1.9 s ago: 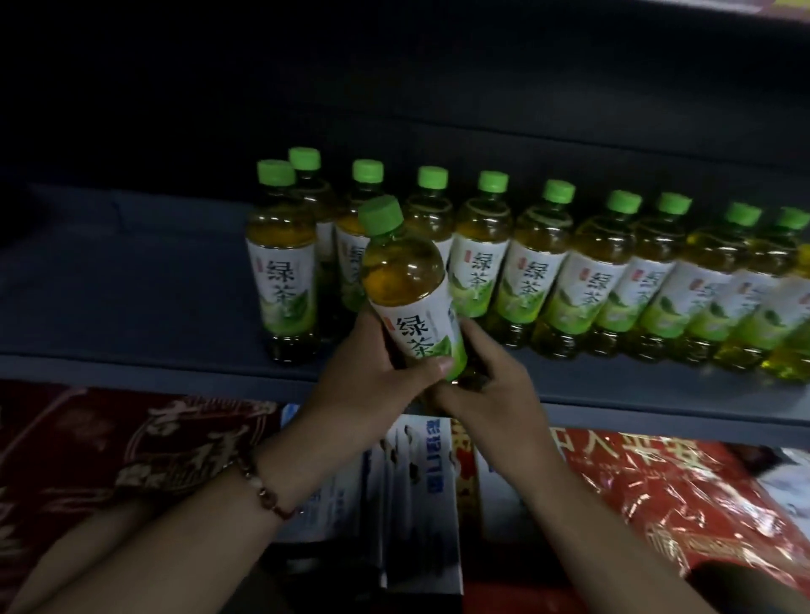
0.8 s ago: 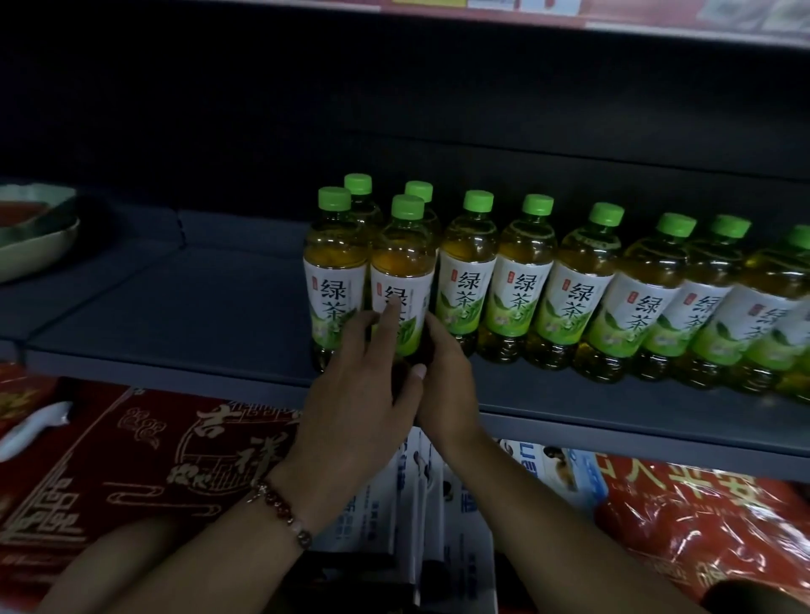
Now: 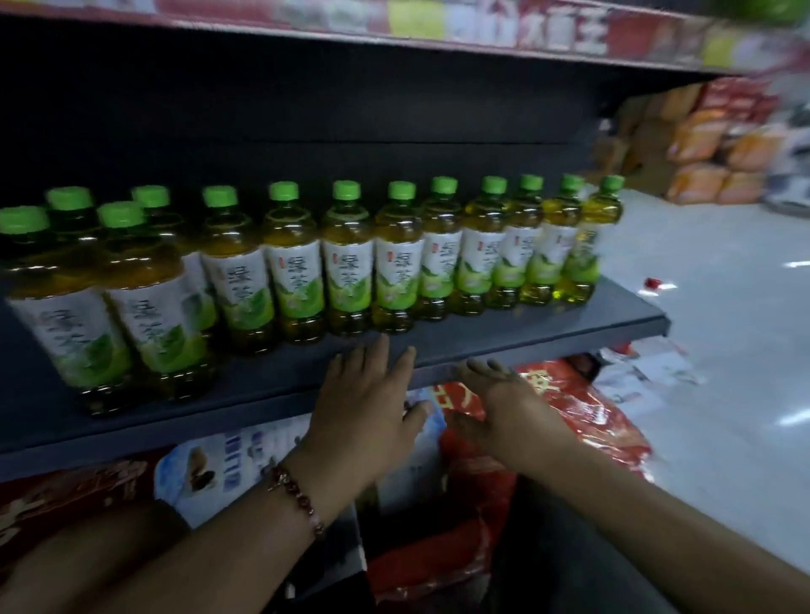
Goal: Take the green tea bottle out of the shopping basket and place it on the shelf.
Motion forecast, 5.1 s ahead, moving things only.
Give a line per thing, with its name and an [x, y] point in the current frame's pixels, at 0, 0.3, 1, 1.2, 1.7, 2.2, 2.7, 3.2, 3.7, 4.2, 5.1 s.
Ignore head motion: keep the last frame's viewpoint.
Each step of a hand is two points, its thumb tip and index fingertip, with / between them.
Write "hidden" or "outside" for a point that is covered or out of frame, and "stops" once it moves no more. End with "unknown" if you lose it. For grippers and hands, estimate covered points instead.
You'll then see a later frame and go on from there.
small green tea bottle: hidden hidden outside outside outside outside outside outside [611, 355] [368, 314] [260, 285]
left hand: [439, 395]/[420, 333] [610, 433]/[588, 369] outside outside outside outside outside outside [627, 403]/[596, 372] [393, 360]/[375, 318] [280, 330]/[233, 280]
right hand: [456, 410]/[456, 354] [632, 443]/[642, 386] outside outside outside outside outside outside [591, 438]/[593, 370] [381, 399]/[366, 340] [269, 360]/[269, 302]

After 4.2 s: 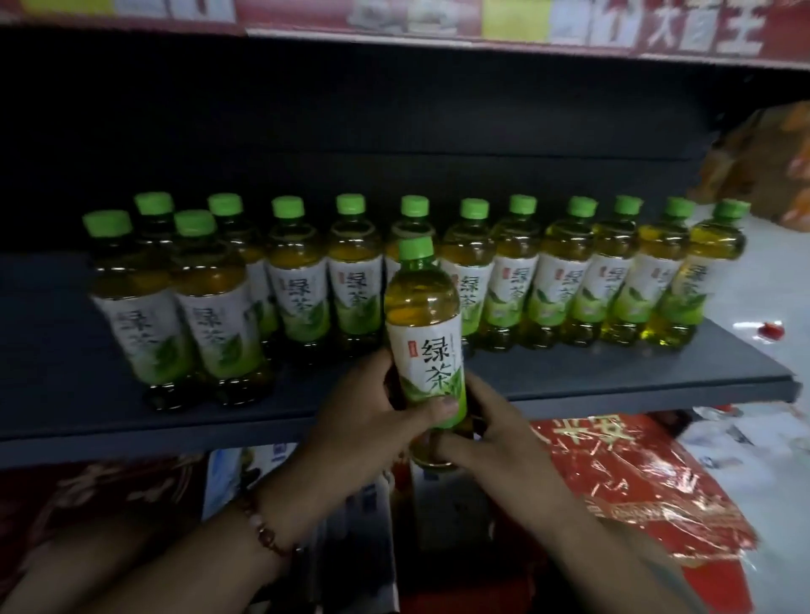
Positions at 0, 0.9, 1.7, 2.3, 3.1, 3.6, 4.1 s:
small green tea bottle: [427, 348] [323, 302] stops
left hand: [448, 401]/[433, 350] [332, 349]/[292, 292] [414, 444]/[400, 398] outside/[805, 500] outside outside outside
right hand: [431, 440]/[421, 372] [318, 378]/[325, 317] [420, 438]/[422, 370] outside outside outside outside

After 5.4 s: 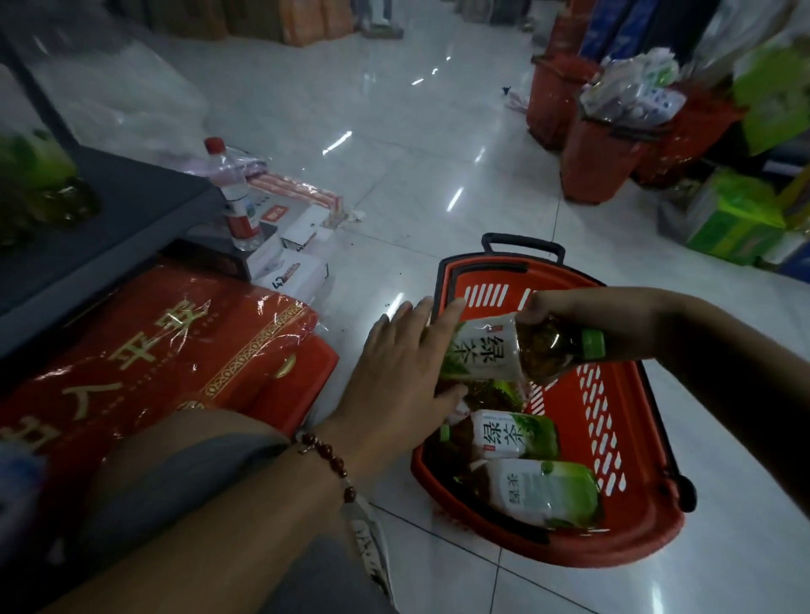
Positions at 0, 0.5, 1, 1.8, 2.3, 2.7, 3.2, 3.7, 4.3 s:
small green tea bottle: [509, 348] [209, 274] outside outside outside outside stops
large green tea bottle: [534, 492] [534, 492] [534, 492] [534, 492] [534, 492] [534, 492] [534, 492] [534, 492] [519, 472]
left hand: [469, 380]/[456, 288] [289, 319]/[265, 275] outside unknown
right hand: [509, 315]/[494, 335] [299, 224]/[254, 267] outside outside outside [18, 458]/outside [490, 416]/[490, 355] [517, 513]/[515, 441] [518, 498]/[506, 422]

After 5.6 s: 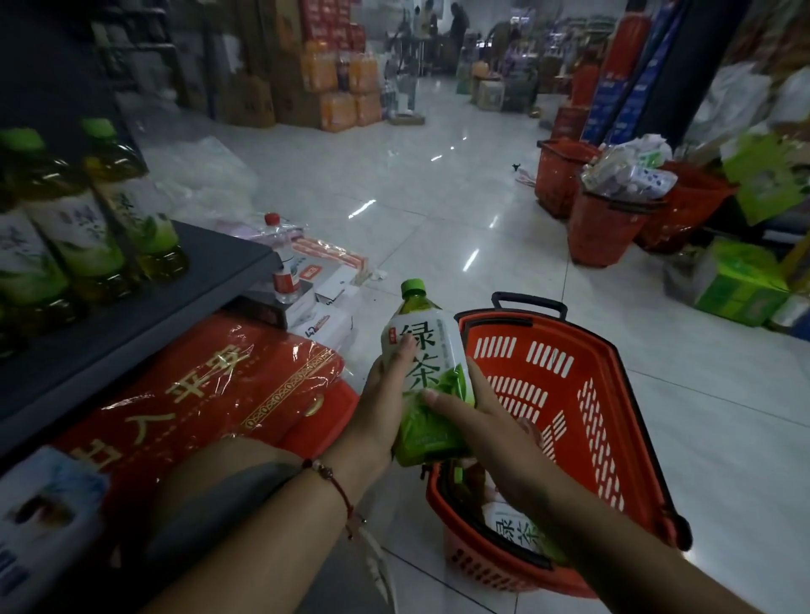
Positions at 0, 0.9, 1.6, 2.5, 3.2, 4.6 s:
large green tea bottle: [427, 377] outside hidden outside outside hidden
left hand: [416, 338]/[426, 346] outside unknown
right hand: [429, 391]/[440, 343] outside unknown

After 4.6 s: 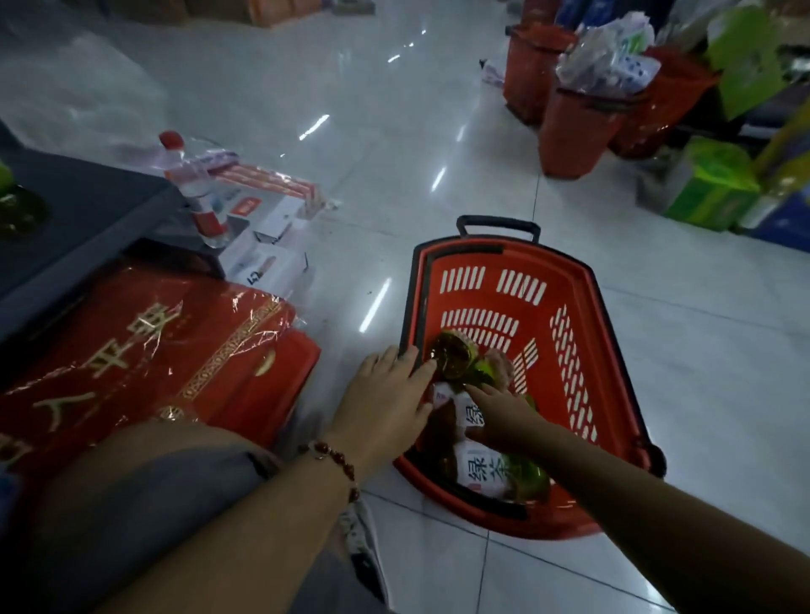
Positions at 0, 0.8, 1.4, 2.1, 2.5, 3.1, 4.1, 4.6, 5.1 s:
large green tea bottle: [481, 410] [490, 413] [487, 397] [463, 368] [403, 331] [161, 307] hidden hidden hidden
left hand: [434, 394]/[434, 349] [428, 413]/[427, 364] [426, 415]/[424, 368] [465, 438]/[433, 341] [432, 389]/[380, 308] [179, 333]/[206, 277] unknown
right hand: [463, 426]/[466, 376] [445, 434]/[450, 390] [478, 420]/[479, 374] [482, 335]/[481, 317] [424, 291]/[426, 279] [241, 366]/[254, 293] unknown

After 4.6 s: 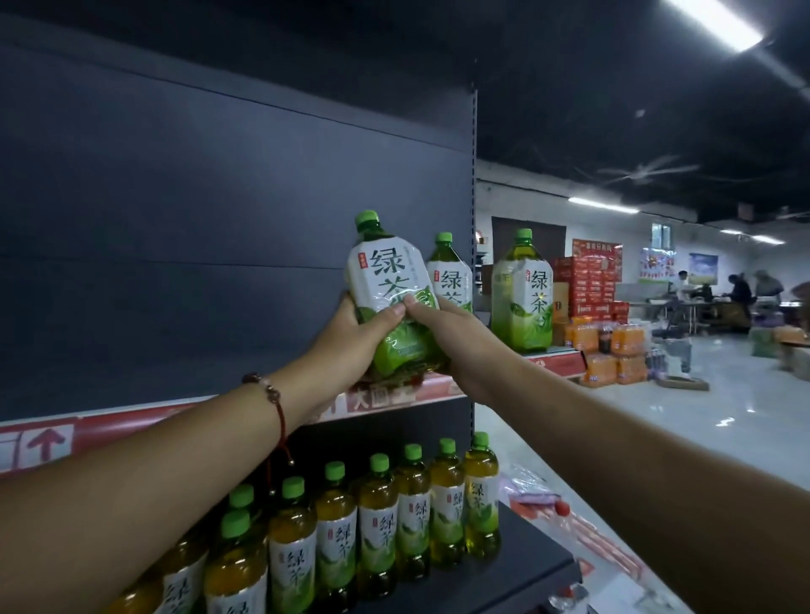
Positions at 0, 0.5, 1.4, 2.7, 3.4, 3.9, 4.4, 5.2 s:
large green tea bottle: [394, 301] [425, 292] [414, 291] [431, 311] hidden hidden hidden hidden
left hand: [400, 304]/[389, 287] [434, 306]/[407, 271] [421, 315]/[394, 283] outside/[687, 582] outside outside outside outside
right hand: [402, 300]/[393, 298] [429, 304]/[423, 300] [423, 311]/[440, 298] outside/[729, 597] outside outside outside outside

